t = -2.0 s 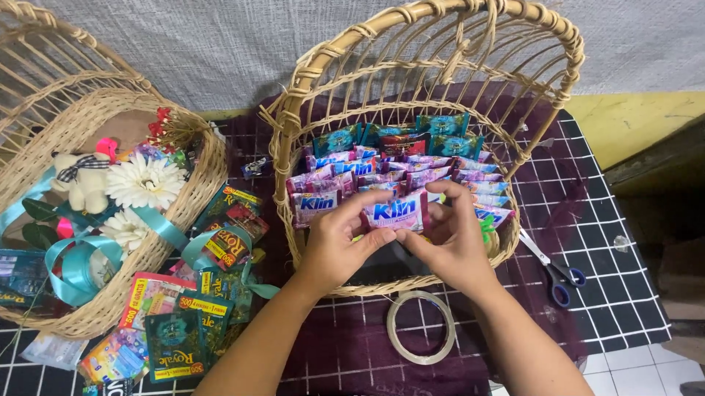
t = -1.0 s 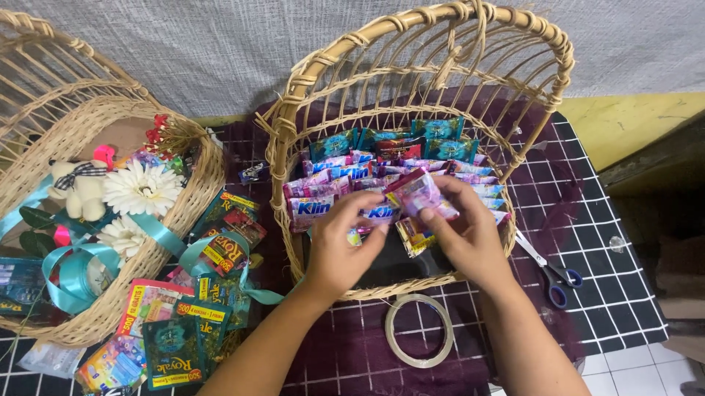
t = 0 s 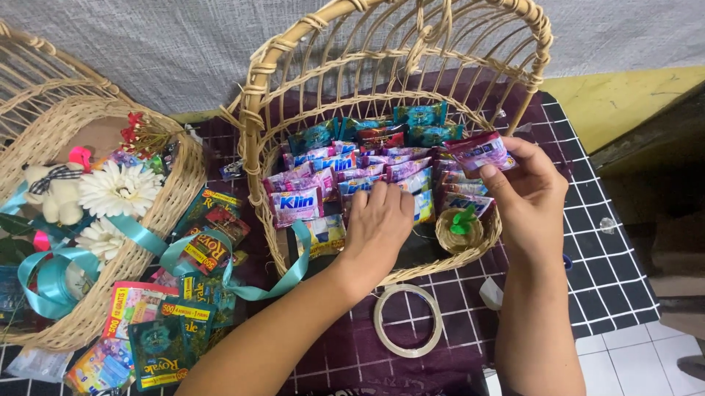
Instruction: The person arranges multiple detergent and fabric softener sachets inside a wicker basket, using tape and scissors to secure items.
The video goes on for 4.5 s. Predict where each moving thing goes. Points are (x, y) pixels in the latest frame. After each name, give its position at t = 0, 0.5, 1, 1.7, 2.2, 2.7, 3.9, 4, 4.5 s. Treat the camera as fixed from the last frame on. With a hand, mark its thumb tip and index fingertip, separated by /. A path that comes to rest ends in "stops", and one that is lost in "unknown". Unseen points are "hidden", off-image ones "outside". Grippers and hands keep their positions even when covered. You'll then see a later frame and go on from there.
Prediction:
pink Klin detergent sachet: (480, 153) (451, 188) (422, 212) (411, 210) (418, 205) (427, 209) stops
left hand: (401, 214)/(401, 200) (400, 184)/(407, 179) (391, 201)/(400, 182) (391, 235)/(396, 187) (396, 209)/(399, 180) (397, 211)/(408, 179) (407, 224)/(423, 197) (411, 200)/(418, 199) (412, 188)/(419, 201)
right hand: (472, 166)/(491, 139) (451, 198)/(458, 171) (435, 219)/(432, 204) (429, 216)/(428, 204) (428, 214)/(433, 194) (461, 226)/(479, 195) (432, 245)/(456, 212) (439, 250)/(458, 212) (436, 248)/(461, 216)

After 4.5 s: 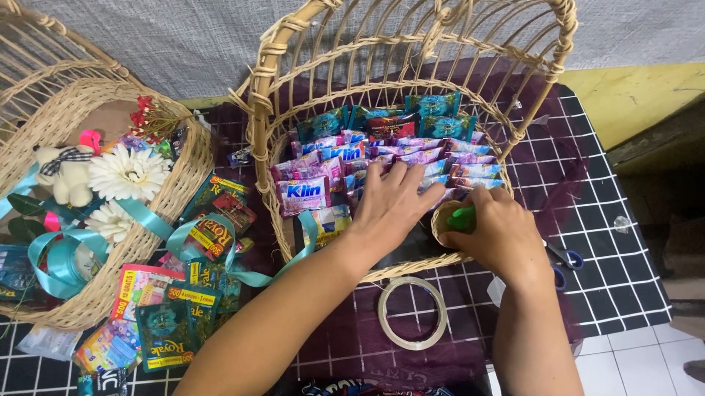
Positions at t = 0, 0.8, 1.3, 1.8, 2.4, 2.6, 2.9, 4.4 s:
left hand: (423, 180)/(429, 193) (318, 244)/(317, 211) (64, 208)/(47, 197) (129, 195)/(109, 195) (222, 219)/(206, 209) (220, 211)/(211, 191) (218, 225)/(191, 182) outside
right hand: (445, 242)/(471, 210) (536, 165)/(559, 157) (584, 156)/(602, 152) (578, 154)/(592, 153) (569, 154)/(582, 154) (567, 153)/(576, 154) (564, 155)/(575, 154) (560, 157)/(570, 156)

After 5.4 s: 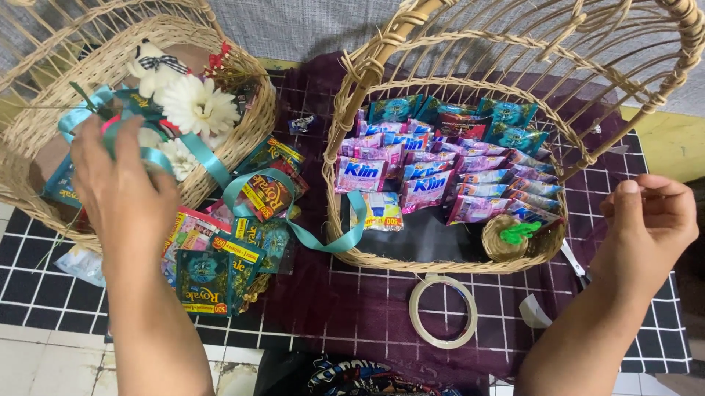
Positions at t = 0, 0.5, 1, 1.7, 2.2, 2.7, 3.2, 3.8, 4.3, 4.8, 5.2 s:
teal Royale softener sachet: (239, 262) hidden hidden (252, 212) (243, 169) (307, 223) (364, 297) (354, 313) (358, 314) (424, 252) (435, 233)
teal Royale softener sachet: (264, 241) (264, 241) (268, 241) (269, 158) (246, 119) (299, 151) (280, 162) (235, 186) stops
left hand: (143, 176)/(136, 121) (273, 258)/(247, 204) (269, 220)/(248, 196) (218, 155)/(215, 159) (195, 134)/(192, 135) (249, 185)/(263, 171) (231, 194)/(240, 176) (208, 180)/(199, 160) (358, 256)/(364, 232) (190, 178)/(158, 136) (398, 229)/(387, 170)
right hand: (632, 184)/(641, 184) (634, 185)/(644, 185) (633, 183)/(644, 183) (632, 180)/(641, 180) (624, 177)/(632, 177) (406, 243)/(408, 217) (392, 236)/(387, 230) (363, 341)/(357, 335) (367, 348)/(379, 335) (449, 266)/(447, 255) (461, 236)/(456, 222)

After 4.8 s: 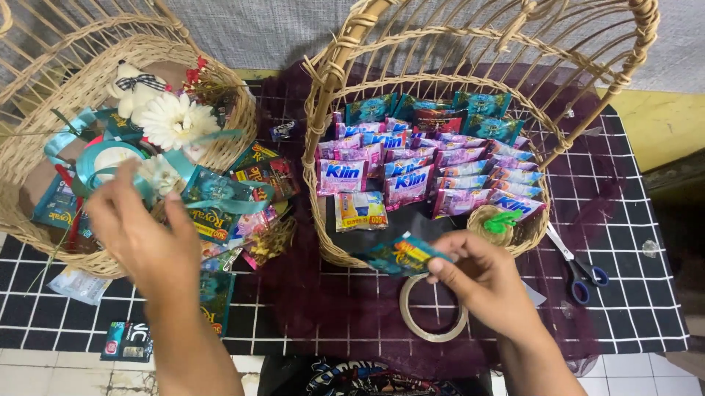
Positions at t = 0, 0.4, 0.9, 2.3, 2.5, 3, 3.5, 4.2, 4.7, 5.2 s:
teal Royale softener sachet: (403, 254) (410, 236) (420, 203) (408, 215) (404, 217) (397, 206) (391, 201) (397, 205) (409, 215) (410, 215)
left hand: (171, 198)/(134, 160) (372, 234)/(359, 177) (413, 213)/(400, 171) (412, 216)/(396, 196) (406, 214)/(396, 201) (394, 206)/(383, 192) (390, 206)/(380, 190) (398, 212)/(388, 196) (411, 219)/(400, 190) (411, 221)/(407, 201)
right hand: (430, 266)/(428, 256) (438, 236)/(433, 223) (433, 218)/(468, 173) (428, 218)/(426, 206) (428, 218)/(426, 214) (402, 236)/(401, 230) (403, 238)/(401, 231) (407, 225)/(413, 221) (412, 231)/(443, 200) (423, 219)/(418, 202)

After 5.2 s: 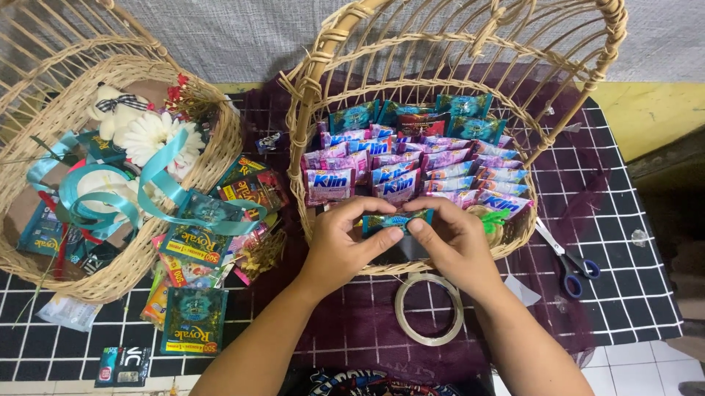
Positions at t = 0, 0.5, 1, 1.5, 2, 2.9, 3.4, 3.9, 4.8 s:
teal Royale softener sachet: (397, 222) (398, 224) (393, 220) (438, 189) (476, 178) (370, 128) stops
clear tape roll: (428, 309) (428, 309) (428, 309) (428, 309) (428, 309) (428, 309) (428, 309) (428, 309) (434, 333)
left hand: (399, 229)/(394, 208) (394, 220)/(395, 215) (377, 206)/(385, 208) (390, 218)/(386, 182) (350, 195)/(359, 181) (370, 212)/(380, 203) (373, 213)/(381, 203) (365, 207)/(379, 196) (360, 203)/(372, 191)
right hand: (411, 225)/(405, 208) (412, 215)/(405, 208) (422, 215)/(416, 206) (465, 195)/(466, 182) (501, 189)/(506, 176) (397, 120)/(393, 116) (397, 122)/(386, 121) (421, 177)/(412, 176) (450, 388)/(432, 354)

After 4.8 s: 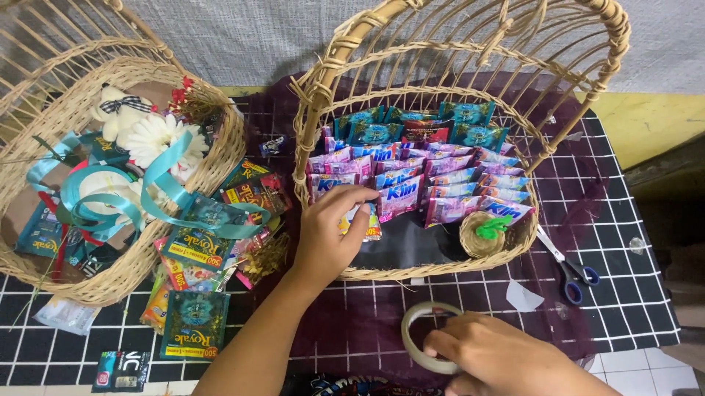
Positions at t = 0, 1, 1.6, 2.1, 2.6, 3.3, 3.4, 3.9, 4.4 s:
clear tape roll: (436, 337) (398, 199) (407, 209) (393, 224) (380, 221) (382, 220) (385, 220) (390, 220) (390, 213)
left hand: (364, 206)/(376, 195) (353, 200)/(383, 186) (410, 259)/(376, 170) (402, 259)/(393, 181) (384, 249)/(373, 187) (354, 200)/(371, 170) (355, 199)/(377, 174) (351, 195)/(374, 180) (366, 214)/(365, 166)
right hand: (452, 392)/(434, 358) (421, 230)/(420, 188) (438, 233)/(427, 214) (407, 253)/(392, 227) (390, 264)/(381, 252) (402, 261)/(394, 249) (404, 262)/(396, 250) (407, 255)/(400, 246) (413, 248)/(402, 236)

